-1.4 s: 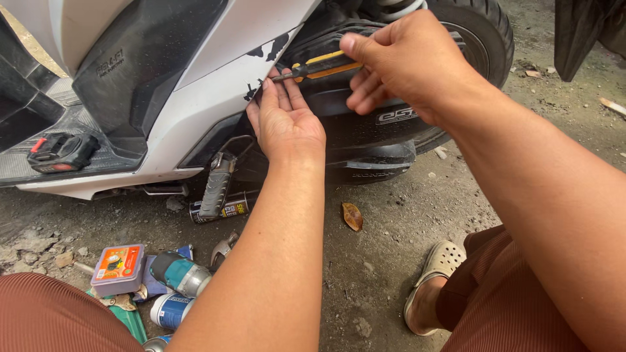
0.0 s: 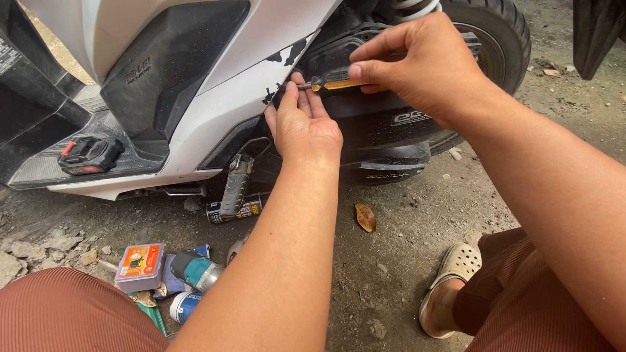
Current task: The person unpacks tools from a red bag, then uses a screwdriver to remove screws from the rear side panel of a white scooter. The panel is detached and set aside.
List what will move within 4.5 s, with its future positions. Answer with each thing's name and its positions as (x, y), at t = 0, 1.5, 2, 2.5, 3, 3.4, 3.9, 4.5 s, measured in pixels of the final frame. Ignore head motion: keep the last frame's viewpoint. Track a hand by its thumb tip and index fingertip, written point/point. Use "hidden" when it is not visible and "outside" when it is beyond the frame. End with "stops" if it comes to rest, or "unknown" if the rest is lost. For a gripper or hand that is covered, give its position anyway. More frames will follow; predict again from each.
yellow and black screwdriver: (337, 82) (350, 65) (353, 70) (359, 77) (368, 100) (325, 240) (314, 262) (328, 212)
left hand: (293, 85)/(273, 97) (270, 83)/(278, 63) (272, 87)/(280, 70) (281, 81)/(293, 71) (284, 138)/(295, 141) (300, 241)/(302, 243) (298, 257)/(298, 258) (297, 219)/(303, 225)
right hand: (353, 72)/(355, 57) (387, 40)/(388, 39) (392, 43)/(393, 42) (398, 47)/(398, 46) (406, 63)/(408, 69) (332, 239)/(331, 239) (316, 268)/(316, 269) (305, 205)/(300, 223)

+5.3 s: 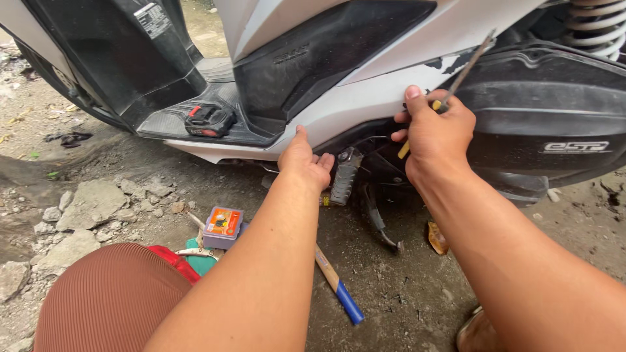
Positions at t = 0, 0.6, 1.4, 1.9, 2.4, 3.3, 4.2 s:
yellow and black screwdriver: (440, 104) (429, 120) (420, 115) (424, 114) (432, 194) (440, 143) (435, 135)
long white scooter side panel: (308, 122) (298, 130) (295, 129) (299, 133) (299, 127) (305, 132) (297, 141)
left hand: (298, 125)/(304, 148) (276, 131)/(301, 133) (275, 131)/(304, 142) (327, 145)/(329, 146) (321, 156)/(328, 155) (279, 121)/(300, 134) (278, 131)/(292, 136)
right hand: (408, 89)/(413, 102) (406, 105)/(405, 105) (387, 105)/(392, 100) (387, 109)/(394, 109) (407, 191)/(405, 196) (407, 120)/(403, 129) (402, 116)/(400, 123)

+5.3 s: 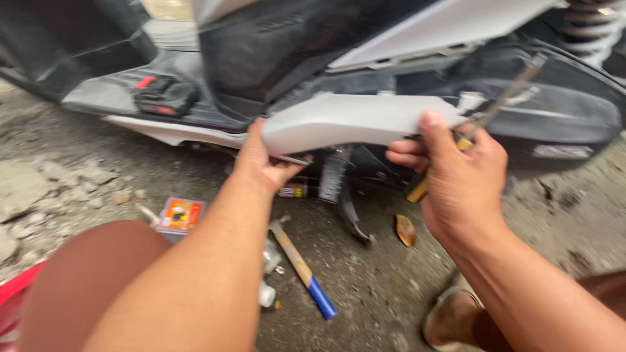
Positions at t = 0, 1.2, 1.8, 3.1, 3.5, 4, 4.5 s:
yellow and black screwdriver: (466, 141) (444, 239) (413, 326) (427, 255) (452, 276) (500, 228) (358, 250)
long white scooter side panel: (286, 132) (270, 191) (261, 216) (271, 191) (267, 178) (266, 196) (270, 179)
left hand: (266, 122)/(289, 132) (243, 165)/(255, 165) (234, 174)/(259, 182) (257, 171)/(282, 180) (285, 195)/(267, 199) (305, 174)/(323, 182) (278, 177)/(304, 180)
right hand: (435, 121)/(425, 125) (403, 221)/(392, 218) (366, 311)/(351, 297) (387, 241)/(380, 235) (415, 260)/(420, 206) (456, 208)/(465, 190) (327, 246)/(340, 248)

